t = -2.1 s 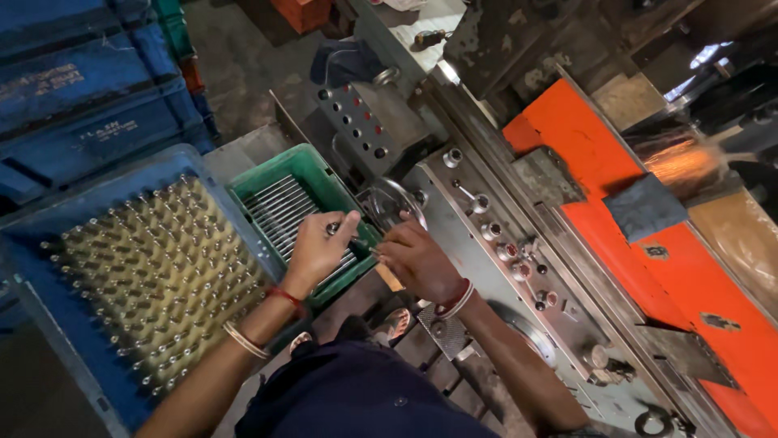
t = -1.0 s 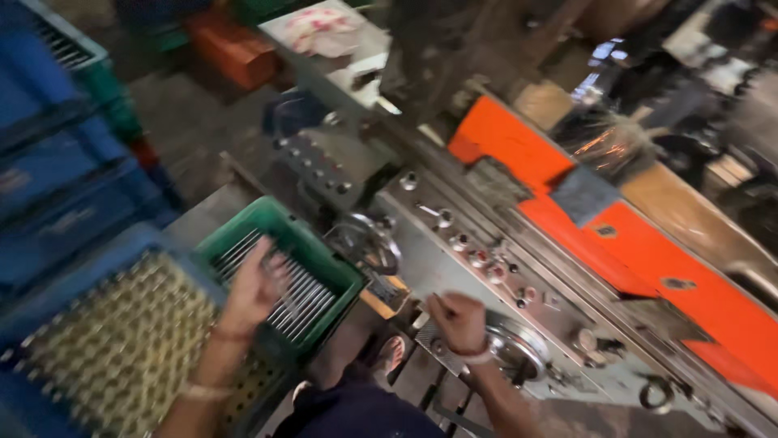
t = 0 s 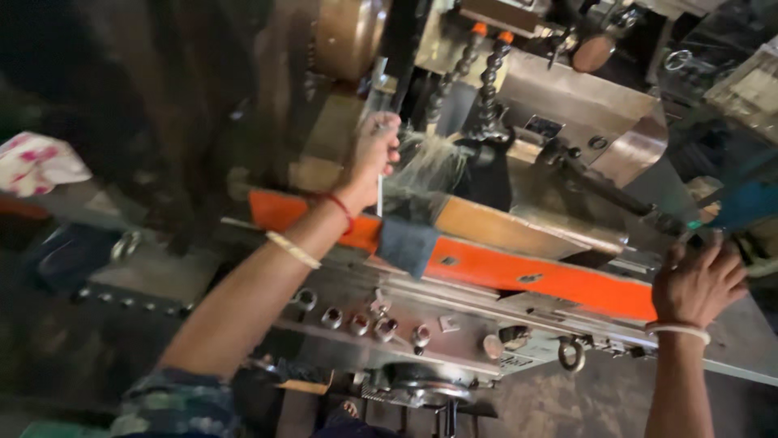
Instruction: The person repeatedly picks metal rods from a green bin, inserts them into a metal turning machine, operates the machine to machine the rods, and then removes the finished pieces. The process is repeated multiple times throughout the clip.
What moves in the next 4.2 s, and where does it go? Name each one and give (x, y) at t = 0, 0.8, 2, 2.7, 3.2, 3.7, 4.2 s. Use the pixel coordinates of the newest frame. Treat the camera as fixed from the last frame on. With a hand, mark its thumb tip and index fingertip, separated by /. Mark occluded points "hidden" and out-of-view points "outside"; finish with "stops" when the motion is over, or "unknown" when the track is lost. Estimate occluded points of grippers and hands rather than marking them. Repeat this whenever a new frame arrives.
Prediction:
steel rod: (379, 185) (412, 208) (439, 180) (438, 173) (439, 177) (435, 179) (441, 175)
steel rod: hidden hidden (439, 138) (439, 138) (436, 137) (437, 138) (419, 143)
small metal driving clamp: (381, 127) (416, 172) hidden hidden hidden hidden hidden
left hand: (397, 119)/(398, 123) (437, 160)/(435, 164) (438, 118)/(440, 124) (434, 113)/(437, 120) (437, 113)/(443, 125) (421, 111)/(436, 124) (423, 124)/(426, 129)
right hand: (673, 249)/(705, 244) (498, 288)/(482, 272) (701, 229)/(705, 256) (700, 234)/(706, 264) (702, 236)/(707, 269) (701, 238)/(707, 270) (690, 243)/(699, 275)

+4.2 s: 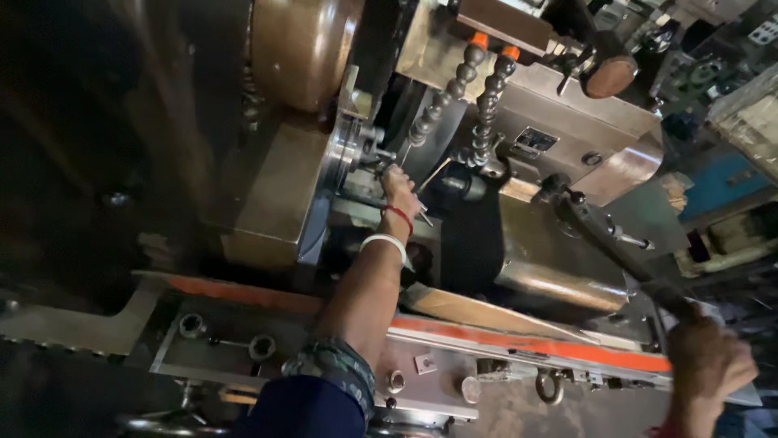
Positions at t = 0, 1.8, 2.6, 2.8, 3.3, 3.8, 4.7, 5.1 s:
steel rod: (421, 212) (414, 174) (414, 174) (414, 174) (414, 174) hidden hidden hidden
steel rod: (395, 174) (423, 202) outside outside outside outside hidden hidden
small metal driving clamp: (383, 168) hidden outside outside outside outside outside outside
left hand: (402, 152)/(404, 157) (439, 167)/(438, 154) outside outside outside outside outside outside
right hand: (695, 309)/(699, 341) (552, 384)/(546, 370) (161, 426)/(172, 426) outside outside outside outside outside

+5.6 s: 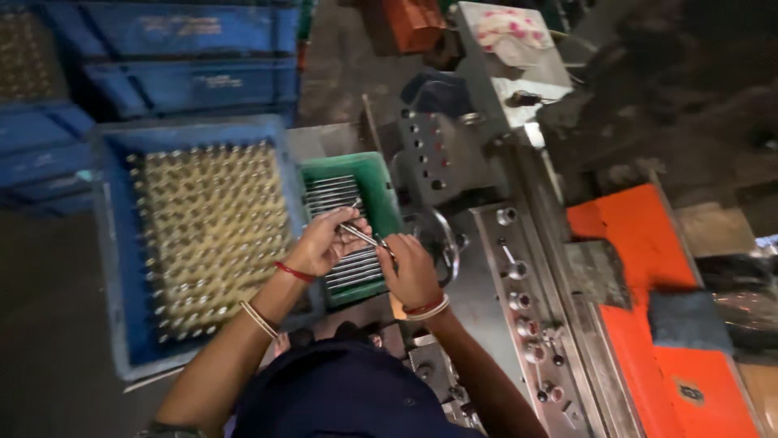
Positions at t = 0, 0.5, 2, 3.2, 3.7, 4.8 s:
steel rod: (363, 236) (439, 217) (400, 203) (427, 195) (750, 270) (707, 329)
small metal driving clamp: (344, 226) (439, 209) (384, 174) (441, 175) outside (719, 330)
left hand: (347, 205)/(356, 214) (464, 200)/(449, 204) (388, 149)/(394, 158) (455, 185)/(453, 188) outside (738, 353)/(734, 352)
right hand: (379, 251)/(384, 248) (483, 245)/(479, 249) (493, 252)/(489, 266) outside outside outside

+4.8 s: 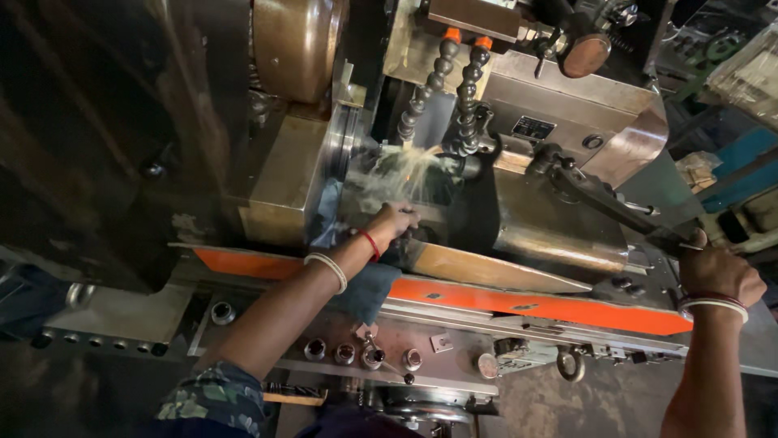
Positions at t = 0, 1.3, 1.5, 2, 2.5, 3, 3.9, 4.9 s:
steel rod: hidden (425, 157) (424, 158) (421, 156) (417, 154) (396, 167) (400, 162) hidden
steel rod: (401, 219) (422, 198) (422, 200) (421, 191) (421, 196) (421, 190) (413, 151) (401, 158)
small metal driving clamp: hidden (387, 149) (387, 149) (387, 149) (387, 149) (382, 156) (371, 169) hidden
small metal driving clamp: (406, 211) hidden hidden hidden hidden hidden (384, 147) (370, 150)
long dark tailstock lever: (622, 214) (627, 217) (628, 216) (628, 218) (624, 215) (623, 213) (620, 215) (599, 213)
left hand: (428, 212)/(428, 212) (414, 131)/(415, 138) (410, 134)/(411, 140) (414, 134)/(416, 149) (397, 133)/(403, 143) (403, 147)/(406, 155) (387, 134)/(392, 131) (152, 260)/(155, 251)
right hand: (700, 228)/(712, 263) (702, 239)/(708, 270) (704, 240)/(710, 271) (704, 242)/(711, 274) (704, 242)/(709, 276) (706, 232)/(714, 268) (691, 260)/(714, 283) (242, 361)/(243, 355)

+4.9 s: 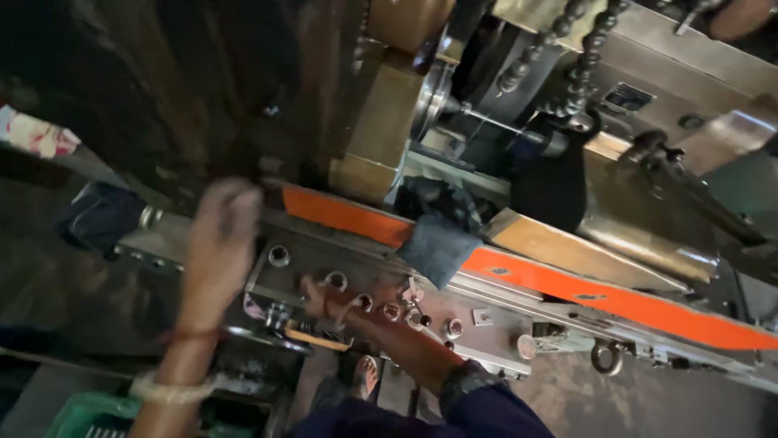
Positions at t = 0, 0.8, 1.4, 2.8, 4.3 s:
steel rod: hidden (175, 319) (164, 407) hidden hidden
small metal driving clamp: hidden (172, 314) (130, 356) hidden outside
left hand: (254, 198)/(252, 189) (192, 285)/(193, 303) (146, 331)/(149, 356) outside outside
right hand: (297, 301)/(298, 295) (226, 302)/(222, 315) (202, 349)/(202, 352) outside outside

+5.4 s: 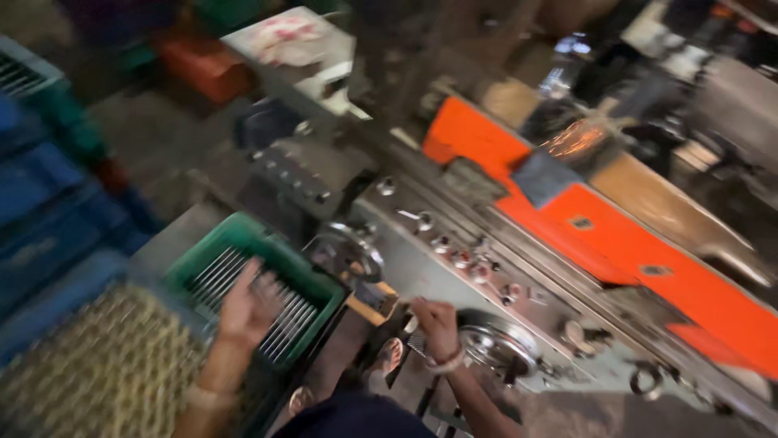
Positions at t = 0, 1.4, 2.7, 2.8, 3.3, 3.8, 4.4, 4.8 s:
steel rod: (267, 298) (560, 113) (581, 157) (581, 157) (575, 156) (591, 158) stops
small metal driving clamp: (263, 279) (581, 70) (586, 154) (587, 154) (581, 151) hidden hidden hidden
left hand: (253, 261)/(263, 260) (599, 74)/(602, 79) (608, 157)/(605, 162) (609, 155)/(606, 161) (603, 151)/(600, 155) (617, 102)/(615, 108) (604, 101)/(601, 113) (607, 102)/(602, 115)
right hand: (416, 306)/(419, 325) outside outside outside outside outside outside outside

